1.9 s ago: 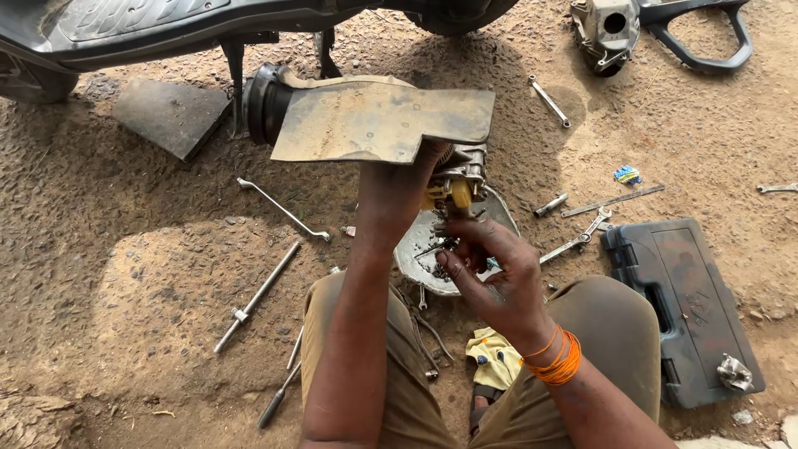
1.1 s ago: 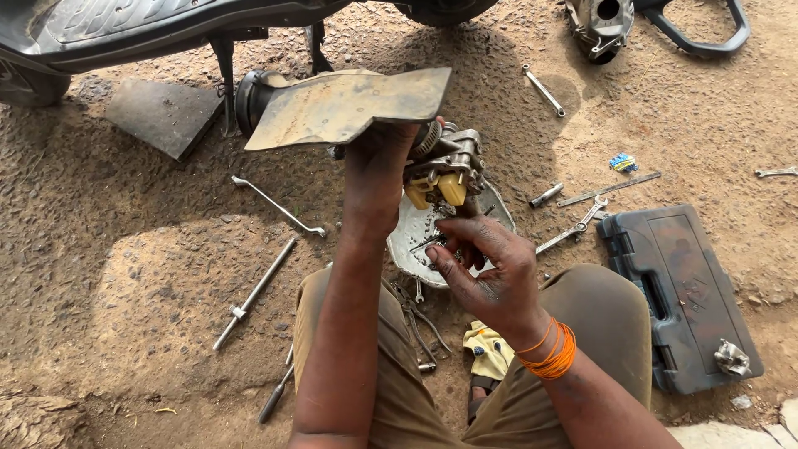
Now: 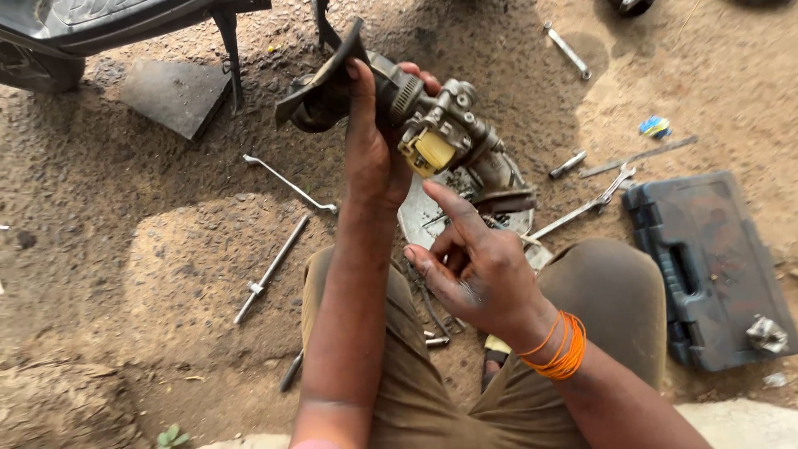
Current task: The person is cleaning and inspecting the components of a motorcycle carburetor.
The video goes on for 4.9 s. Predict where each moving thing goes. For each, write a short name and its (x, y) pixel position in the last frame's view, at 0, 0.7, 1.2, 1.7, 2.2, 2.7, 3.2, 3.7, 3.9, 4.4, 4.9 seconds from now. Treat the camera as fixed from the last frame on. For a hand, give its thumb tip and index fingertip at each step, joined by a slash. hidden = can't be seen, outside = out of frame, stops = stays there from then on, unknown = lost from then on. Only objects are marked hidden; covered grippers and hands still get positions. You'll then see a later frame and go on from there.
carburetor with black intake duct: (409, 110) (408, 119) (408, 109) (404, 118) (349, 232) (368, 253) (384, 271) (400, 267) (404, 268) (400, 268) (397, 266)
small brass jet: hidden hidden hidden hidden hidden (706, 307) (675, 279) (598, 213) (572, 209) (545, 206) (531, 209)
dark red flange spacer: (505, 201) (498, 221) (518, 190) (489, 213) (403, 290) (419, 324) (435, 358) (469, 354) (472, 355) (471, 349) (470, 348)
left hand: (349, 72)/(409, 69) (340, 81)/(407, 80) (367, 77)/(405, 73) (415, 91)/(408, 105) (428, 148)/(451, 156) unknown
right hand: (415, 256)/(433, 183) (395, 266)/(412, 187) (436, 234)/(458, 195) (528, 173)/(571, 136) (770, 221)/(781, 223) (706, 305)/(718, 293) (724, 293)/(749, 286) (593, 226)/(671, 214) (563, 219)/(635, 204) (540, 217)/(603, 199) (527, 219)/(591, 206)

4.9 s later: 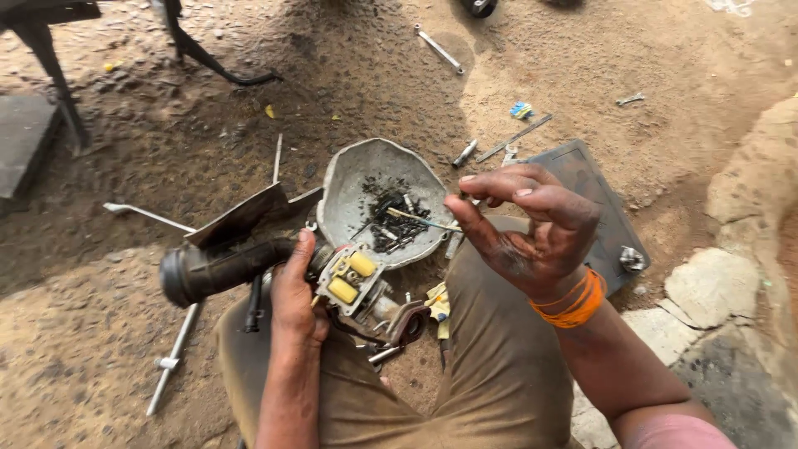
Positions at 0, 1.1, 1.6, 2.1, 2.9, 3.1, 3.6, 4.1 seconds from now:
carburetor with black intake duct: (318, 264) (277, 248) (273, 245) (267, 254) (274, 261) (273, 262) (281, 266) (313, 261)
green-handled screwdriver: (508, 441) (508, 441) (508, 441) (508, 441) (508, 441) (508, 441) (508, 441) (493, 425)
small brass jet: (463, 195) (338, 260) (339, 251) (334, 252) (335, 261) hidden hidden hidden
left hand: (305, 232)/(329, 230) (303, 221)/(317, 237) (301, 220)/(317, 245) (293, 232)/(309, 248) (301, 239)/(314, 270) (302, 240)/(316, 269) (306, 236)/(314, 239) (349, 244)/(354, 256)
right hand: (455, 202)/(524, 189) (349, 267)/(346, 231) (344, 264)/(345, 242) (339, 259)/(340, 242) (340, 261)/(338, 251) (339, 263)/(337, 249) (359, 275)/(378, 256) (524, 428)/(521, 420)

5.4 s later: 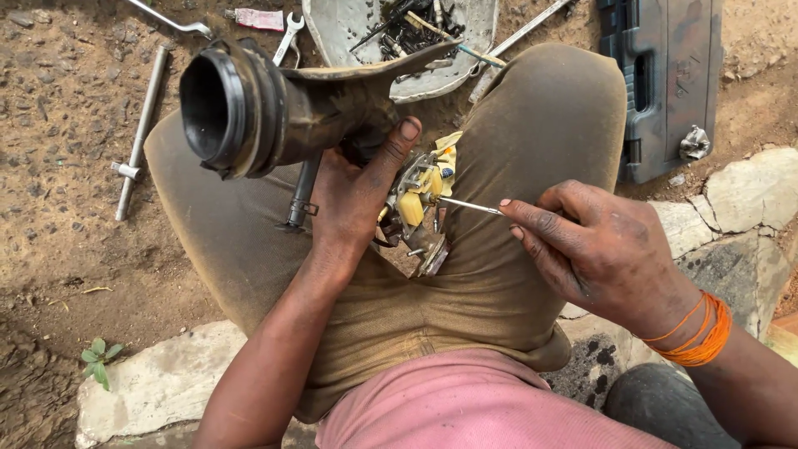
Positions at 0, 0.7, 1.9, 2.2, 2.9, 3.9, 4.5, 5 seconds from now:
carburetor with black intake duct: (355, 135) (363, 148) (377, 155) (372, 158) (358, 155) (387, 140) (385, 140) (398, 131)
green-handled screwdriver: (501, 212) (490, 217) (493, 221) (486, 226) (497, 195) (503, 240) (498, 239) (497, 220)
small brass jet: (435, 197) (431, 205) (435, 210) (430, 211) hidden (437, 218) (436, 219) hidden
left hand: (413, 135)/(394, 120) (421, 141)/(417, 150) (432, 152)/(415, 125) (428, 145)/(420, 134) (417, 153)/(420, 127) (428, 129)/(415, 119) (430, 131)/(410, 123) (436, 124)/(419, 127)
right hand: (517, 235)/(506, 209) (495, 229)/(529, 232) (504, 247)/(509, 225) (495, 238)/(528, 240) (513, 218)/(545, 228) (519, 262)/(508, 235) (507, 256)/(510, 235) (505, 239)/(538, 253)

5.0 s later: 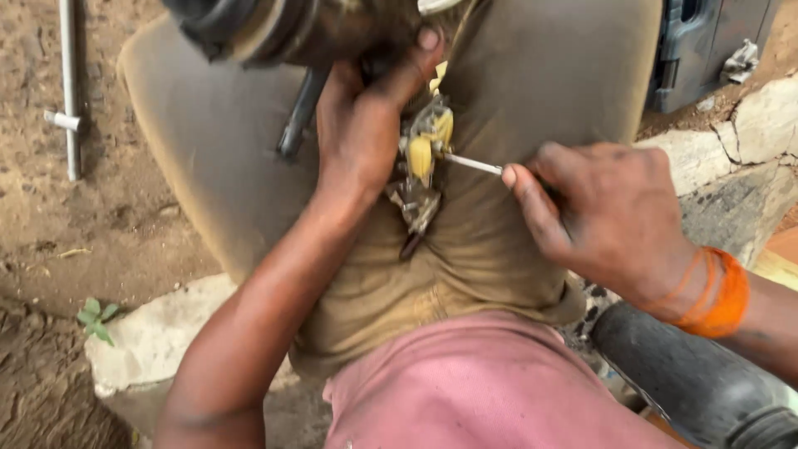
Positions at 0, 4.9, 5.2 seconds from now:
carburetor with black intake duct: (387, 75) hidden outside
green-handled screwdriver: (501, 171) outside outside
metal float bowl cover: (742, 60) outside outside
right hand: (511, 191)/(548, 204) outside outside

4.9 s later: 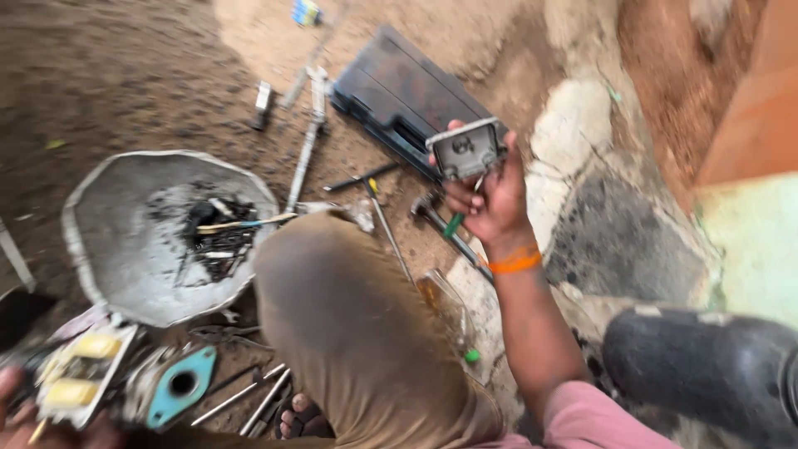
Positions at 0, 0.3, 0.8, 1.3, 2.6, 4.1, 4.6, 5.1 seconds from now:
carburetor with black intake duct: hidden (45, 356) outside outside outside outside outside outside
green-handled screwdriver: (464, 210) (400, 271) (254, 374) (202, 416) (86, 398) hidden hidden hidden
metal float bowl cover: (468, 150) (403, 168) (170, 314) (109, 355) (27, 416) outside outside (70, 386)
right hand: (518, 132)/(457, 126) (490, 139)/(371, 151) (220, 294)/(164, 301) (142, 323)/(51, 320) (21, 436)/(53, 375) outside outside (91, 381)/(89, 316)

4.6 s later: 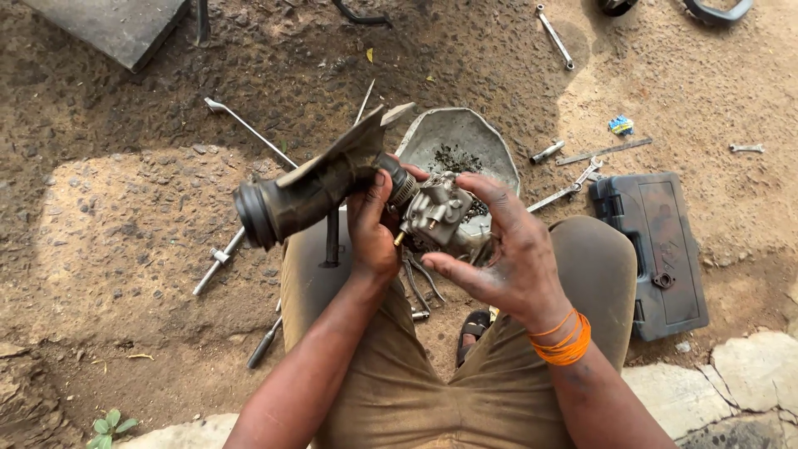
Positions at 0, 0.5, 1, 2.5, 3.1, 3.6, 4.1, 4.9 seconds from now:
carburetor with black intake duct: (384, 187) (401, 176) (438, 144) hidden hidden (339, 250) (427, 191) (418, 192)
green-handled screwdriver: hidden hidden hidden (573, 341) (528, 277) (518, 284) (636, 246) (503, 203)
metal float bowl cover: (439, 212) (428, 208) (456, 196) hidden hidden (340, 283) (435, 229) (425, 239)
small metal screw: hidden hidden hidden hidden hidden hidden (601, 227) (452, 224)
left hand: (378, 171)/(394, 159) (380, 153)/(412, 150) (448, 210)/(429, 142) unknown
right hand: (426, 259)/(458, 181) (460, 210)/(445, 189) (451, 226)/(458, 184) (560, 333)/(558, 334) (524, 285)/(526, 283) (514, 284)/(515, 279) (605, 234)/(609, 227) (461, 231)/(465, 219)

